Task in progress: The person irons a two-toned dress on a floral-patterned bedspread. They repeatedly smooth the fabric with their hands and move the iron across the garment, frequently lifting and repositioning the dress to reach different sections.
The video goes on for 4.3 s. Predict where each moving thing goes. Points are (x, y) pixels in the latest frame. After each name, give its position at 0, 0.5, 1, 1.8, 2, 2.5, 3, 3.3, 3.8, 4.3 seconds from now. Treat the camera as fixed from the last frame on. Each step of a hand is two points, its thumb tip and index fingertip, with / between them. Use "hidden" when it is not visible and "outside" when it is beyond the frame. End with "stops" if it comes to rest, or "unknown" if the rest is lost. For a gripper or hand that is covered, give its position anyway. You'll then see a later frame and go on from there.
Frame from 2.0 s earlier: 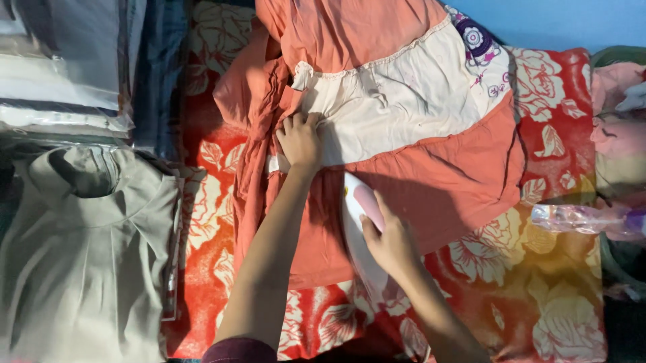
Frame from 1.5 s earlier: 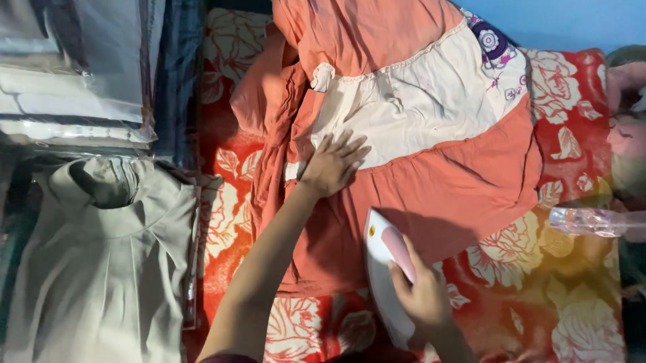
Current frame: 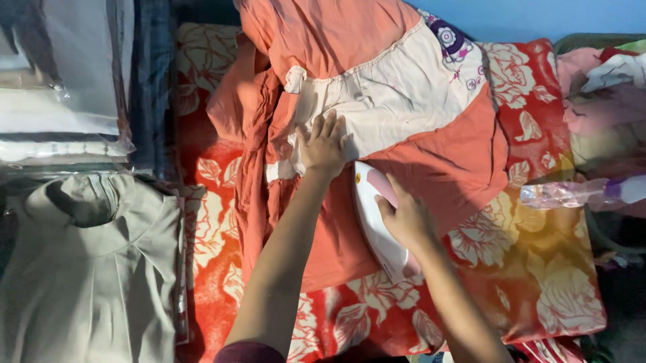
white and pink clothes iron: (384, 220) (430, 216) (431, 269) (350, 255) (346, 276) (473, 259) (472, 264) (472, 276) (548, 281) (590, 306)
left hand: (345, 137)/(342, 119) (349, 138)/(344, 116) (306, 211)/(293, 200) (266, 231)/(259, 214) (265, 237)/(255, 219) (369, 275)/(360, 241) (379, 284)/(373, 250) (374, 297)/(370, 274) (375, 277)/(376, 258) (397, 260)/(400, 252)
right hand: (381, 201)/(389, 178) (421, 204)/(428, 180) (415, 263)/(410, 230) (340, 207)/(348, 181) (332, 224)/(341, 195) (455, 222)/(463, 197) (433, 222)/(434, 191) (412, 228)/(405, 193) (505, 224)/(508, 202) (409, 251)/(414, 216)

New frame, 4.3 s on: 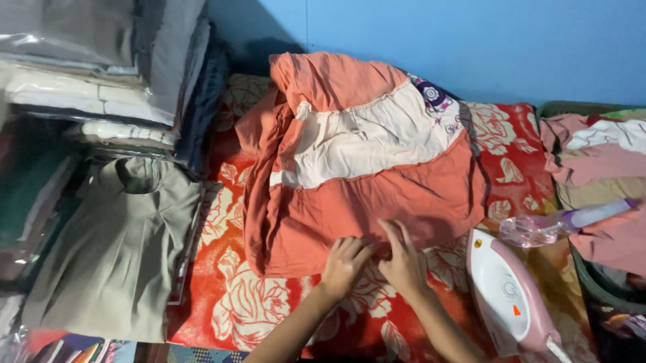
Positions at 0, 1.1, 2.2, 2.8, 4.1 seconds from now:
white and pink clothes iron: (508, 294) (508, 294) (508, 294) (508, 294) (430, 227)
coral and cream two-toned dress: (361, 164) (374, 153) (371, 14) (345, 149) (344, 156)
left hand: (368, 254)/(371, 247) (305, 199)/(309, 188) outside (250, 218)/(252, 232) (321, 240)/(307, 259)
right hand: (383, 254)/(386, 220) (401, 211)/(434, 209) unknown

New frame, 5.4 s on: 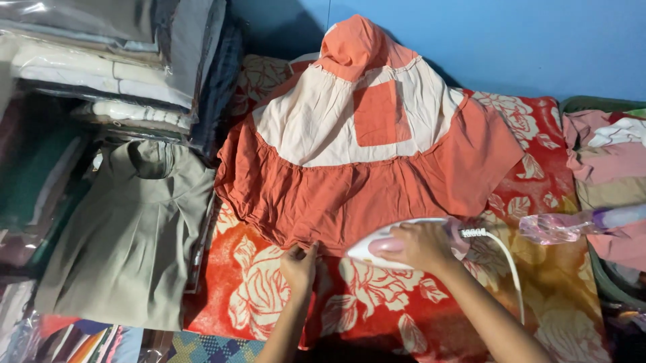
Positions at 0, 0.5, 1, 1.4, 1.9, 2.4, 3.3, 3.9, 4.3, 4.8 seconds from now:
white and pink clothes iron: (406, 243) (390, 237) (366, 242) (348, 243) (332, 235) (316, 237) (403, 230) (397, 234) (419, 235) (445, 227)
left hand: (315, 244)/(310, 256) (297, 247)/(289, 262) (271, 248)/(269, 248) (269, 232)/(259, 239) (250, 245)/(244, 249) (242, 247)/(235, 256) (262, 239)/(248, 256) (272, 221)/(269, 230) (345, 236)/(349, 214) (363, 250)/(354, 220)
right hand: (379, 251)/(393, 236) (361, 233)/(380, 222) (337, 247)/(354, 231) (319, 258)/(338, 241) (308, 254)/(327, 238) (276, 259)/(296, 243) (376, 242)/(389, 230) (370, 232)/(392, 228) (385, 253)/(396, 240) (418, 239)/(431, 229)

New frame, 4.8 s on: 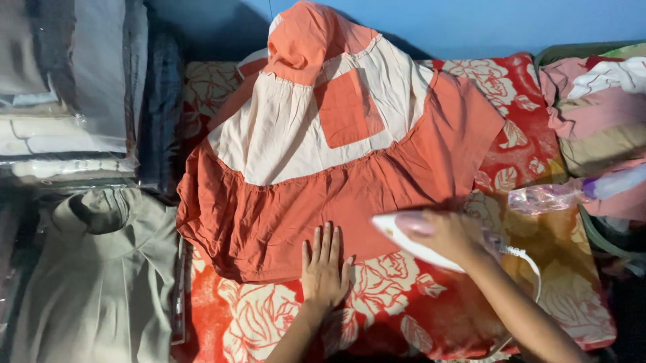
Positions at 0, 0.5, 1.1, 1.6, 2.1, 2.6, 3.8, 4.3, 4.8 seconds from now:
white and pink clothes iron: (432, 240) (441, 248) (450, 256) (410, 194) (414, 201) (446, 248) (474, 271) (395, 213) (397, 227)
left hand: (351, 258)/(337, 227) (353, 240)/(339, 217) (391, 150)/(393, 137) (386, 121)/(387, 127) (387, 125)/(386, 120) (389, 246)/(382, 216) (398, 244)/(391, 217) (360, 195)/(358, 172) (350, 147)/(356, 142)
right hand: (407, 236)/(419, 223) (427, 225)/(449, 213) (453, 253)/(455, 226) (404, 179)/(410, 159) (411, 186)/(416, 166) (442, 233)/(446, 212) (474, 254)/(482, 232) (387, 193)/(395, 173) (390, 210)/(397, 191)

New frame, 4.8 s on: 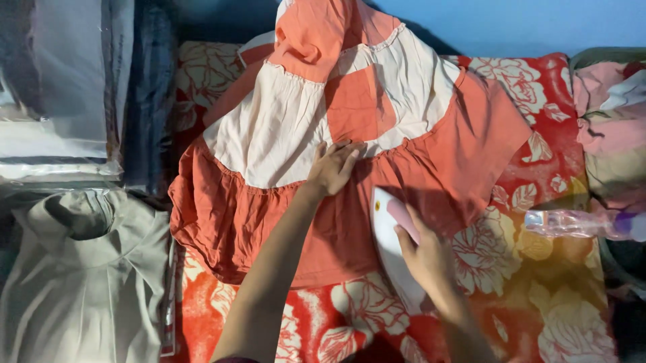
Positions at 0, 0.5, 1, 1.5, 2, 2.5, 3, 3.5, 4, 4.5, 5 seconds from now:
white and pink clothes iron: (404, 248) (399, 289) (377, 262) (360, 229) (363, 238) (386, 310) (345, 273) (324, 286) (311, 292) (304, 289) (294, 275)
left hand: (356, 154)/(364, 145) (331, 164)/(340, 147) (331, 160)/(341, 151) (330, 146)/(338, 146) (331, 149)/(340, 143) (317, 163)/(324, 144) (309, 153)/(322, 143) (303, 150)/(320, 143) (298, 147)/(316, 142) (293, 159)/(304, 151) (285, 144)/(299, 145)
right hand: (398, 230)/(406, 206) (393, 275)/(402, 244) (367, 240)/(379, 215) (352, 207)/(365, 186) (354, 216)/(366, 192) (377, 306)/(373, 273) (336, 253)/(348, 225) (320, 271)/(336, 242) (304, 281)/(320, 249) (301, 275)/(324, 248) (283, 258)/(305, 222)

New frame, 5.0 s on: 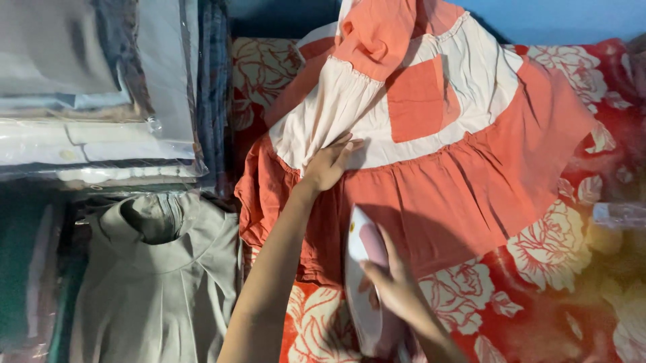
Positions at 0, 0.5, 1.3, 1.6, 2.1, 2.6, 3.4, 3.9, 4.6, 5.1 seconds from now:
white and pink clothes iron: (372, 277) (373, 254) (431, 301) (449, 282) (469, 297) (466, 245) (512, 293) (577, 338) (588, 335) (588, 335)
coral and cream two-toned dress: (409, 144) (409, 144) (409, 144) (409, 144) (409, 144) (409, 144) (409, 144) (409, 144) (429, 132) (412, 128)
left hand: (353, 143)/(361, 143) (352, 137)/(361, 143) (366, 173)/(361, 150) (403, 255)/(385, 222) (411, 261)/(385, 220) (413, 263)/(388, 223) (414, 267)/(390, 231) (374, 306)/(371, 283) (337, 260)/(314, 254) (288, 180)/(288, 180)
right hand: (362, 261)/(376, 223) (362, 234)/(378, 203) (428, 285)/(436, 250) (440, 252)/(449, 224) (456, 263)/(459, 237) (451, 205)/(449, 188) (468, 251)/(461, 216) (543, 310)/(534, 268) (513, 260)/(505, 244) (507, 240)/(488, 233)

